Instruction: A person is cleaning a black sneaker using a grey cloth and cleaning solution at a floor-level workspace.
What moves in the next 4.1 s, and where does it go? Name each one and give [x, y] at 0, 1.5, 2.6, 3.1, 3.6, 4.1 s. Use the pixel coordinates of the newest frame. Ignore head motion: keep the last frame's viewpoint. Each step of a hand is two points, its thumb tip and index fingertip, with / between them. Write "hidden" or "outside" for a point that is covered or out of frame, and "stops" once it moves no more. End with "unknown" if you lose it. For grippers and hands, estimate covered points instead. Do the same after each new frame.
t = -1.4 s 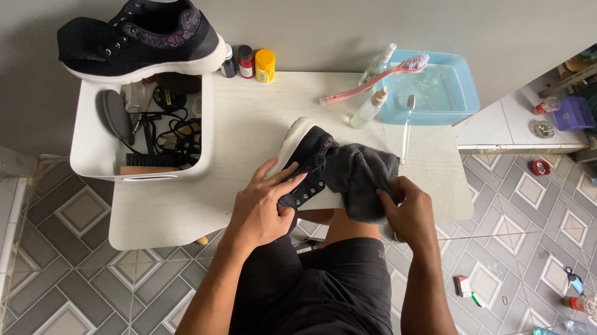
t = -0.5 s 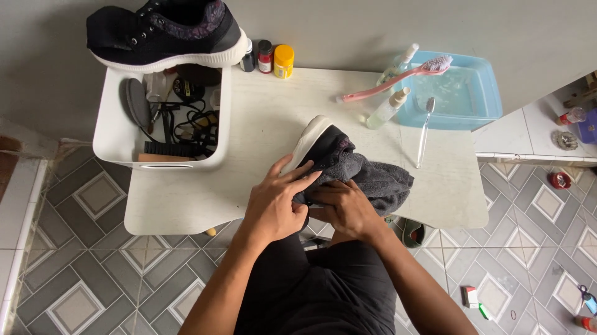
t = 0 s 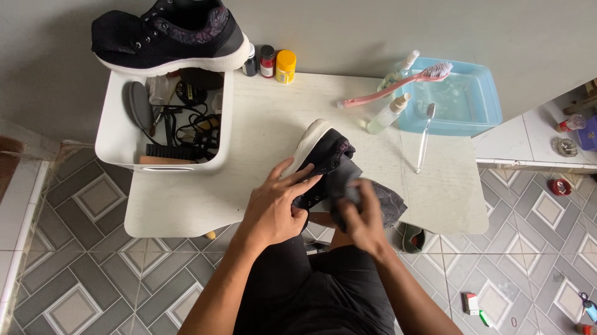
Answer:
grey cloth: [362, 194] [385, 227] [454, 196] stops
clear toothbrush: [424, 137] [424, 137] [450, 117] [453, 104] [474, 120] [369, 167]
right hand: [342, 201]/[341, 187] [393, 220]/[373, 210] [443, 134]/[446, 125] [461, 108]/[462, 105] [482, 134]/[477, 129] [371, 166]/[367, 161]

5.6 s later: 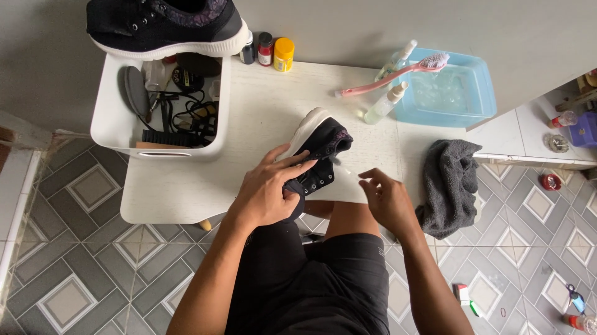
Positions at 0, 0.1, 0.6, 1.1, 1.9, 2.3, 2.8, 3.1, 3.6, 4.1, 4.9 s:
clear toothbrush: [355, 176] [333, 200] [336, 189] [337, 185] [345, 184] [324, 209] [329, 207] [330, 197] [355, 159] [353, 156] [358, 181]
right hand: [365, 182]/[362, 177] [346, 204]/[340, 202] [340, 190]/[333, 188] [338, 185]/[335, 182] [352, 189]/[351, 185] [331, 218]/[328, 211] [335, 216]/[333, 209] [338, 204]/[332, 198] [350, 165]/[350, 158] [357, 161]/[355, 156] [373, 186]/[369, 181]

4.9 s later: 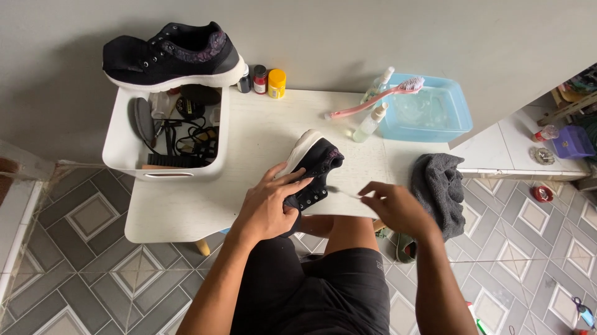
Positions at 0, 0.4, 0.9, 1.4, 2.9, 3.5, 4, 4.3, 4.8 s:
clear toothbrush: [353, 195] [439, 114] [434, 126] [357, 170] [337, 187] [345, 201] [352, 194] [351, 192] [348, 177]
right hand: [367, 199]/[363, 196] [449, 123]/[444, 121] [447, 133]/[443, 132] [363, 176]/[364, 171] [345, 190]/[340, 187] [359, 203]/[355, 206] [365, 197]/[361, 196] [362, 197]/[360, 196] [351, 181]/[352, 179]

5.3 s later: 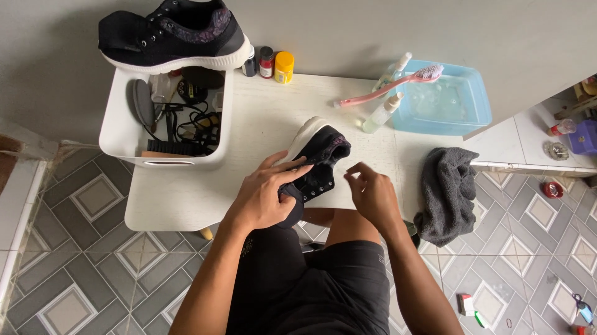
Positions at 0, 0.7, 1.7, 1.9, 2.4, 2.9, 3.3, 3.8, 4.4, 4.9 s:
clear toothbrush: [349, 174] [327, 193] [343, 194] [327, 209] [321, 212] [326, 209] [344, 197] [333, 188] [333, 178] [331, 188]
right hand: [349, 179]/[349, 177] [332, 199]/[326, 197] [352, 203]/[353, 200] [335, 212]/[334, 212] [328, 220]/[331, 221] [334, 215]/[337, 218] [355, 210]/[353, 204] [337, 190]/[335, 186] [342, 183]/[340, 179] [337, 190]/[334, 187]

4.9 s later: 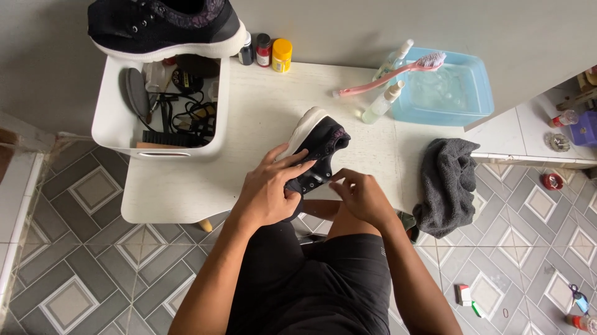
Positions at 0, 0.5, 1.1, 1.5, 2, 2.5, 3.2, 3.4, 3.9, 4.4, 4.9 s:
grey cloth: [446, 186] [446, 186] [446, 186] [446, 186] [446, 186] [448, 179] [324, 192] [328, 185] [329, 196] [329, 227] hidden
clear toothbrush: [331, 182] [338, 179] [343, 176] [363, 183] [416, 127] stops
left hand: [287, 192]/[313, 161] [286, 193]/[313, 162] [288, 192]/[314, 163] [289, 192]/[314, 162] [287, 191]/[312, 161] [284, 190]/[311, 159] [288, 195]/[314, 165] [292, 196]/[317, 166] [293, 196]/[319, 165] [298, 203]/[323, 172] [294, 201]/[319, 171]
right hand: [337, 184]/[334, 181] [341, 181]/[338, 176] [347, 179]/[345, 174] [372, 191]/[375, 198] [417, 143]/[420, 131] [438, 155]/[486, 141] [329, 181]/[339, 152] [312, 185]/[316, 159] [344, 196]/[331, 184] [339, 226]/[337, 213] [306, 218]/[308, 210]

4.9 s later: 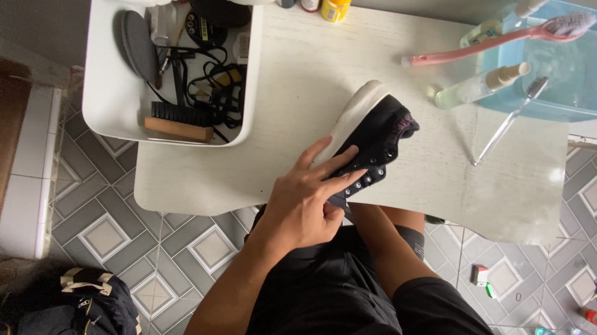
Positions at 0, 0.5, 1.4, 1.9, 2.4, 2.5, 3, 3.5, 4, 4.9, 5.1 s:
black sneaker with white sole: [366, 140] [361, 137] [364, 150] [367, 150] [364, 153] [365, 154] [367, 153] [369, 155] [370, 157] [367, 147] [365, 148]
grey cloth: hidden hidden [391, 208] [372, 224] [455, 266] [520, 273] [464, 222] [423, 196] [554, 314] [407, 226] [399, 231]
right hand: [333, 198]/[335, 186] [323, 204]/[328, 196] [364, 175]/[367, 142] [372, 168]/[369, 158] [493, 206]/[499, 198] [563, 224]/outside [461, 203]/[489, 190] [445, 221]/[454, 215] outside/[596, 262] [351, 193]/[342, 181] [394, 191]/[379, 170]

